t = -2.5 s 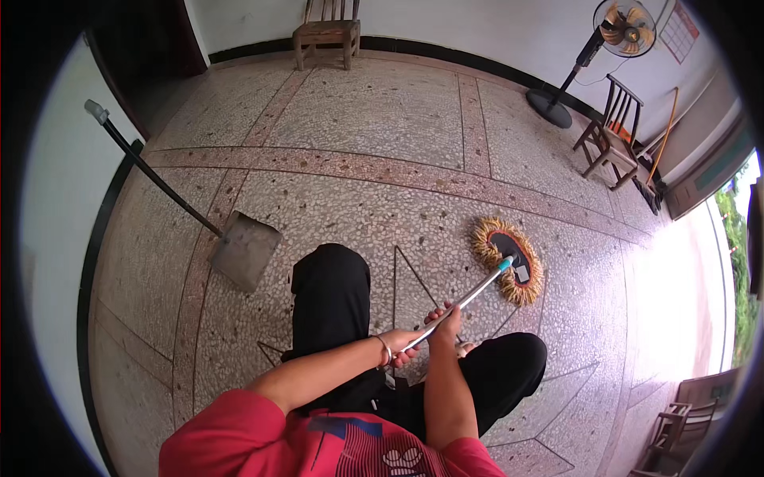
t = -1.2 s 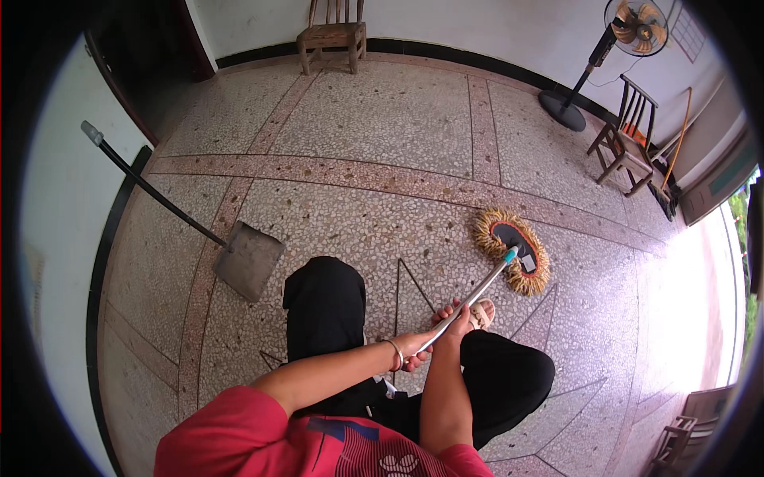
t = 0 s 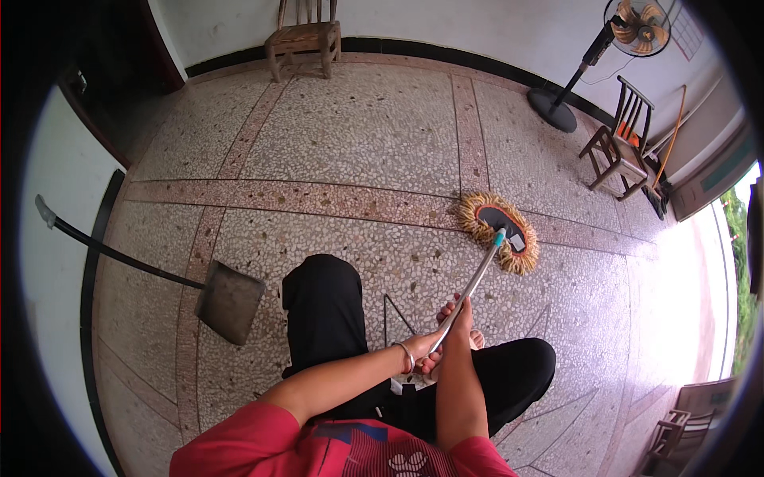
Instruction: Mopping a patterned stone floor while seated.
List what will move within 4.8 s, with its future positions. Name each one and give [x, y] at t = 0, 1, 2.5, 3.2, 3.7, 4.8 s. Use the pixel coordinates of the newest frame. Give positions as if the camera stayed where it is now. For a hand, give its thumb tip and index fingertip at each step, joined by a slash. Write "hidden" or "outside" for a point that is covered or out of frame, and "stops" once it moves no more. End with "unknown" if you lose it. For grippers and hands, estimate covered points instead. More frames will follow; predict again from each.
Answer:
yellow fringed mop with metal handle: [499, 240] [294, 207] [476, 240] [360, 171] [461, 178] [389, 151]
left hand: [442, 325]/[440, 347] [356, 305]/[376, 317] [402, 337]/[404, 358] [367, 263]/[383, 280] [449, 265]/[460, 283] [429, 256]/[416, 267]
right hand: [468, 296]/[455, 294] [341, 275]/[340, 274] [429, 301]/[418, 302] [353, 249]/[362, 247] [450, 238]/[454, 241] [384, 220]/[389, 219]

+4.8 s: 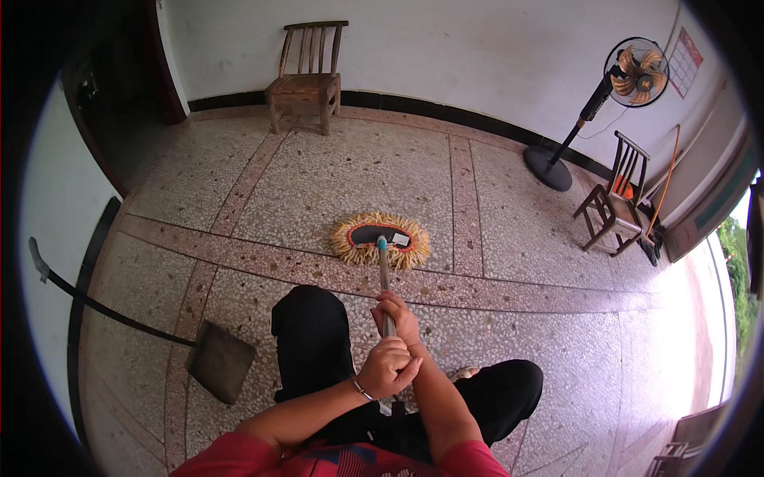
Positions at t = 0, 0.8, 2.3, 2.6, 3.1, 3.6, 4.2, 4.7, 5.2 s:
yellow fringed mop with metal handle: [382, 244] [490, 293] [519, 287] [426, 228] [380, 201] [493, 226] [490, 209] [407, 179] [530, 216]
left hand: [418, 360]/[405, 369] [440, 371]/[424, 376] [483, 341]/[466, 342] [440, 322]/[422, 330] [451, 290]/[438, 300] [485, 321]/[468, 323] [453, 276]/[440, 281] [458, 271]/[448, 279] [502, 285]/[489, 285]
right hand: [375, 310]/[380, 309] [440, 327]/[445, 333] [481, 307]/[484, 313] [417, 285]/[423, 285] [403, 261]/[408, 259] [470, 281]/[475, 282] [439, 254]/[446, 255] [406, 249]/[404, 245] [489, 259]/[494, 260]

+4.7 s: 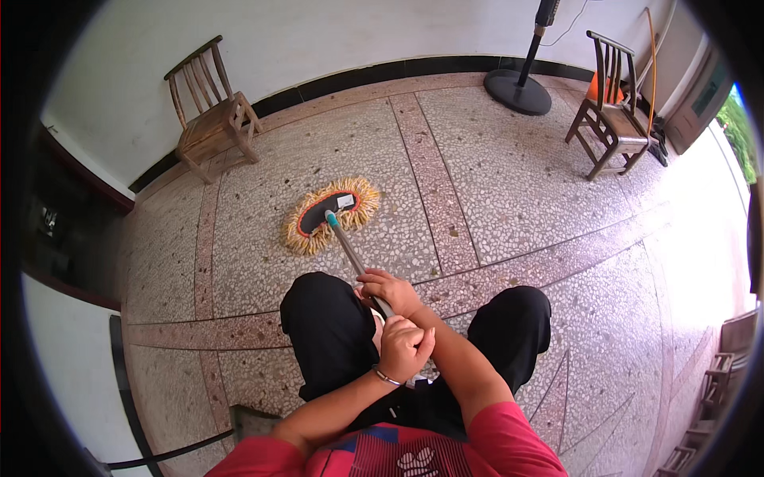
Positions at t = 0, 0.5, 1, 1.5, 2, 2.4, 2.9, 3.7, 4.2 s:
yellow fringed mop with metal handle: [333, 221] [517, 196] [536, 217] [411, 181] [479, 171] [601, 228] [566, 178] [617, 223] [644, 291]
left hand: [432, 330]/[421, 345] [497, 317]/[481, 322] [490, 325]/[474, 332] [434, 313]/[426, 326] [510, 293]/[496, 301] [547, 316]/[532, 316] [538, 262]/[525, 268] [576, 317]/[563, 315] [584, 320]/[573, 313]
right hand: [369, 299]/[366, 293] [479, 265]/[486, 263] [478, 273]/[485, 273] [397, 273]/[400, 266] [465, 249]/[467, 245] [543, 271]/[548, 271] [514, 228]/[520, 229] [565, 272]/[570, 273] [584, 290]/[586, 298]

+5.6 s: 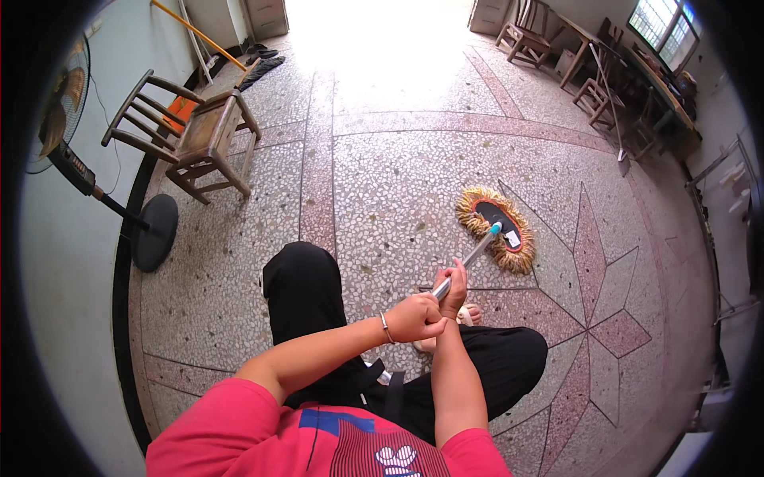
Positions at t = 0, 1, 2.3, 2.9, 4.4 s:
yellow fringed mop with metal handle: [494, 230] [520, 210] [495, 174] [517, 232] [487, 192]
left hand: [445, 324]/[426, 327] [482, 311]/[468, 314] [484, 281]/[470, 287] [454, 288]/[453, 284] [452, 305]/[445, 311]
right hand: [440, 269]/[446, 275] [474, 262]/[480, 264] [466, 245]/[469, 238] [483, 267]/[480, 275] [459, 242]/[461, 252]

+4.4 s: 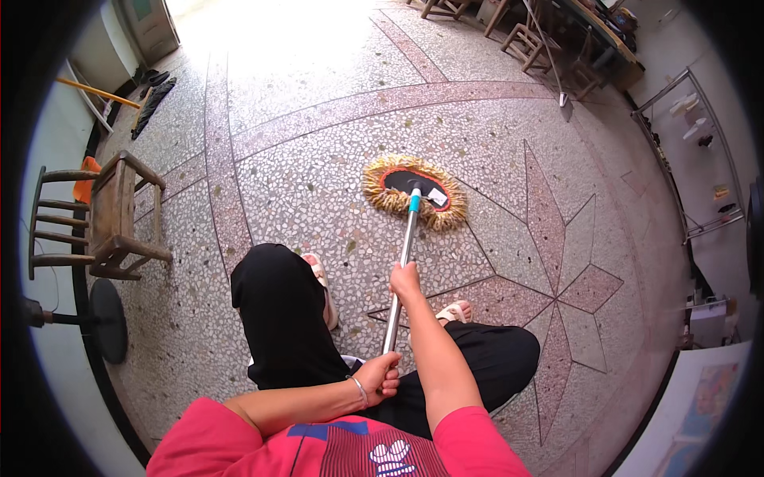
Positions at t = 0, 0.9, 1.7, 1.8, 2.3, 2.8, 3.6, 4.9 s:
yellow fringed mop with metal handle: [414, 204] [514, 283] [298, 195] [302, 189] [503, 224] [478, 230] [442, 249] [384, 181]
left hand: [401, 356]/[396, 365] [435, 360]/[423, 363] [376, 340]/[379, 347] [377, 327]/[389, 334] [440, 324]/[434, 331] [442, 351]/[433, 359] [402, 408]/[386, 410] [403, 339]/[393, 346]
right hand: [396, 260]/[400, 269] [472, 302]/[466, 310] [305, 259]/[319, 259] [306, 253]/[319, 253] [469, 257]/[466, 267] [451, 275]/[448, 282] [409, 298]/[408, 304] [358, 246]/[366, 245]

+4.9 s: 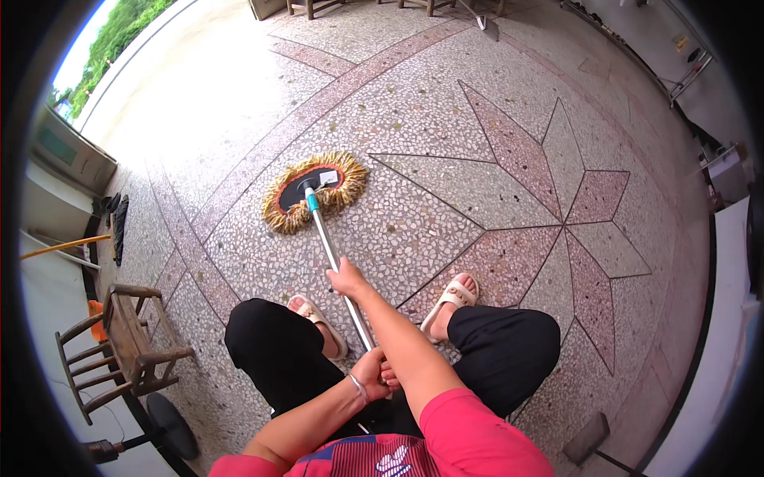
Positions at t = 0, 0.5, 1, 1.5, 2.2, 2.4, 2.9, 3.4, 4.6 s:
yellow fringed mop with metal handle: [313, 203] [547, 246] [406, 164] [353, 159] [541, 209] [496, 170] [308, 172] [509, 159] [354, 146]
left hand: [395, 348]/[384, 360] [457, 325]/[445, 331] [429, 311]/[418, 322] [420, 290]/[413, 304] [474, 302]/[461, 304] [454, 285]/[442, 291] [398, 290]/[404, 298] [477, 282]/[468, 283] [408, 290]/[396, 298]
right hand: [327, 271]/[337, 265] [501, 274]/[500, 281] [393, 227]/[401, 231] [354, 231]/[364, 228] [505, 245]/[500, 254] [465, 216]/[465, 228] [324, 237]/[336, 232] [485, 206]/[484, 216] [358, 206]/[370, 210]

